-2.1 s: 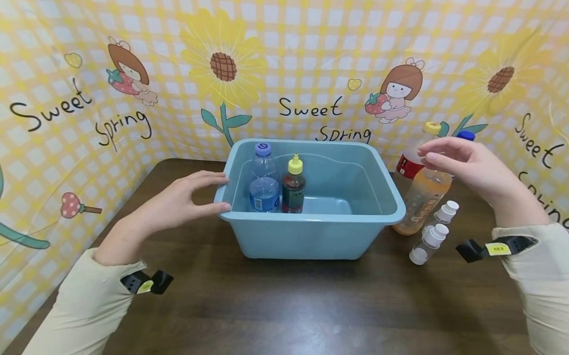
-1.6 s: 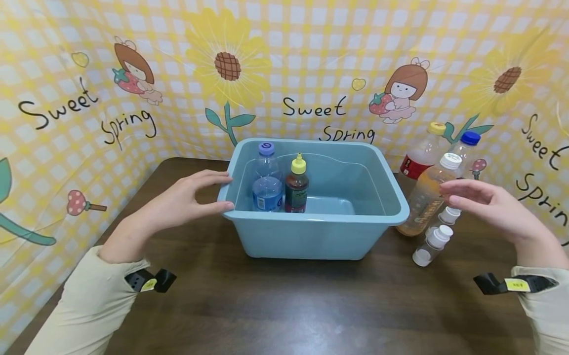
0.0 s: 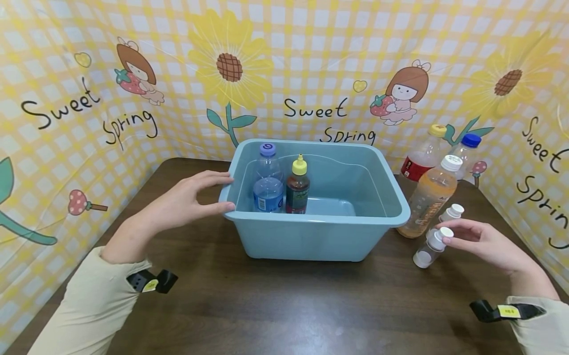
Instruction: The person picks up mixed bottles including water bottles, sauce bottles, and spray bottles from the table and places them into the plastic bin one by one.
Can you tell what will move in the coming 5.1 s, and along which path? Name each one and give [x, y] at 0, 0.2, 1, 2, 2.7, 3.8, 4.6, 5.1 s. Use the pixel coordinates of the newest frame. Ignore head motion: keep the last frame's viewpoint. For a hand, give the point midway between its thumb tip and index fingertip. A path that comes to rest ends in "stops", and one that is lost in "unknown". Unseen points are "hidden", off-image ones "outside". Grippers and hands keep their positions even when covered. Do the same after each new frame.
small clear spray bottle with white top: [433, 248] [433, 247] [438, 232] [442, 217] [450, 201] [446, 177] [421, 166] [401, 162]
right hand: [429, 233] [430, 232] [435, 215] [441, 197] [447, 180] [444, 152] [418, 141] [395, 137]

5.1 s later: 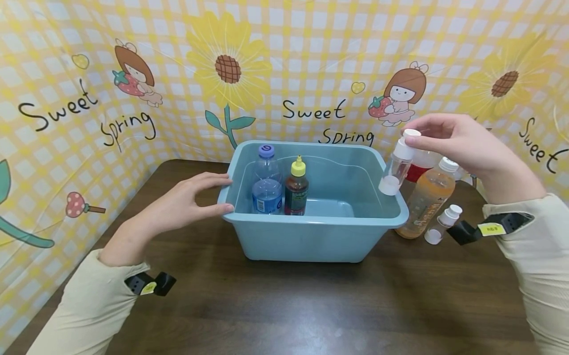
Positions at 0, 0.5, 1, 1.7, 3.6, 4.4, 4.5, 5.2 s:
small clear spray bottle with white top: [399, 163] [378, 160] [357, 158] [338, 161] [316, 191] stops
right hand: [394, 138] [370, 137] [345, 136] [327, 142] [306, 178] [304, 176] [304, 172] [322, 141]

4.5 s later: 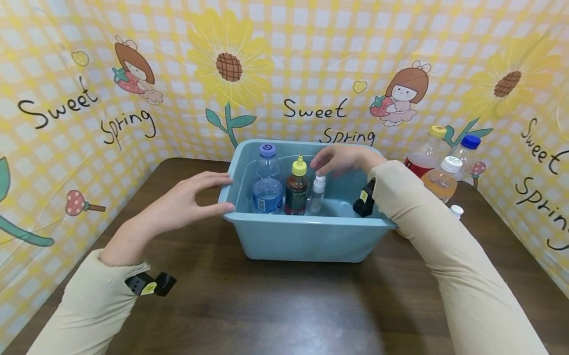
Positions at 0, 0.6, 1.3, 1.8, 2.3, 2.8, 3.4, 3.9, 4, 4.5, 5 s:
small clear spray bottle with white top: [454, 214] [454, 214] [454, 214] [454, 214] [454, 214] [454, 214] [454, 214] [454, 214] [454, 214] [451, 227] [453, 226]
right hand: [305, 172] [323, 140] [358, 140] [378, 145] [406, 154] [442, 164] [463, 181] [455, 197] [451, 201] [436, 208] [434, 210]

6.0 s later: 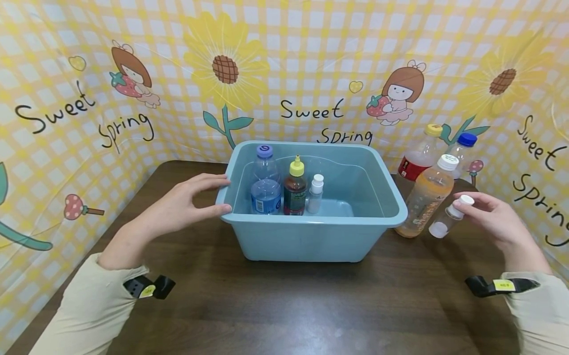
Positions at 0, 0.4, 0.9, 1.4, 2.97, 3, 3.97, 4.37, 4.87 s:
small clear spray bottle with white top: [451, 217] [454, 213] [459, 208] [465, 204] [454, 183] [453, 182] [423, 169] [409, 165] [394, 159]
right hand: [441, 201] [445, 195] [450, 190] [458, 185] [446, 161] [445, 160] [415, 147] [400, 142] [384, 137]

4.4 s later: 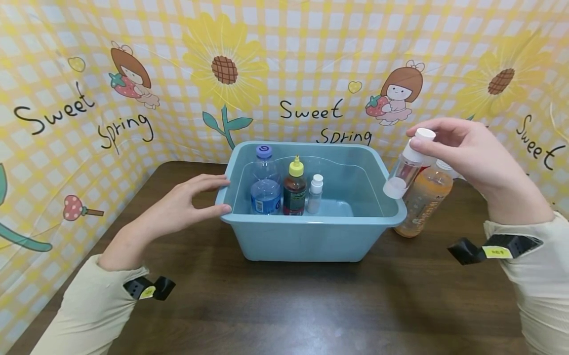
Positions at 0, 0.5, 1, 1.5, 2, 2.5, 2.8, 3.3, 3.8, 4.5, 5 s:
small clear spray bottle with white top: [408, 165] [393, 159] [376, 149] [357, 148] [342, 153] [337, 165] [334, 169] [334, 180] [332, 188] [327, 196] [328, 197]
right hand: [399, 142] [383, 136] [363, 128] [341, 129] [329, 137] [324, 151] [323, 156] [321, 167] [320, 175] [316, 183] [315, 177]

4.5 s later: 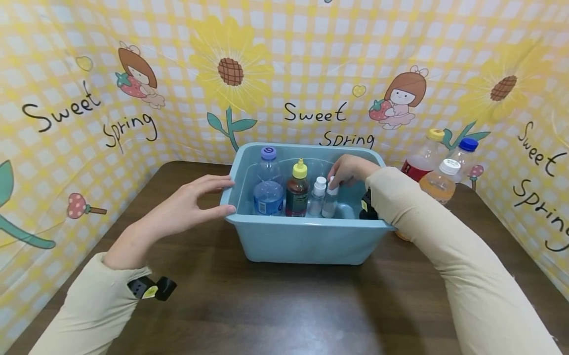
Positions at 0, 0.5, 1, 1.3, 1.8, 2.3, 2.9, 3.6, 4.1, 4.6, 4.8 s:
orange drink bottle with white cap: [438, 186] [438, 186] [438, 186] [438, 186] [438, 186] [438, 186] [438, 186] [438, 186] [438, 186] [428, 203] [428, 202]
right hand: [319, 185] [318, 179] [325, 155] [338, 141] [354, 135] [386, 136] [426, 145] [456, 156] [441, 165] [431, 171] [429, 171]

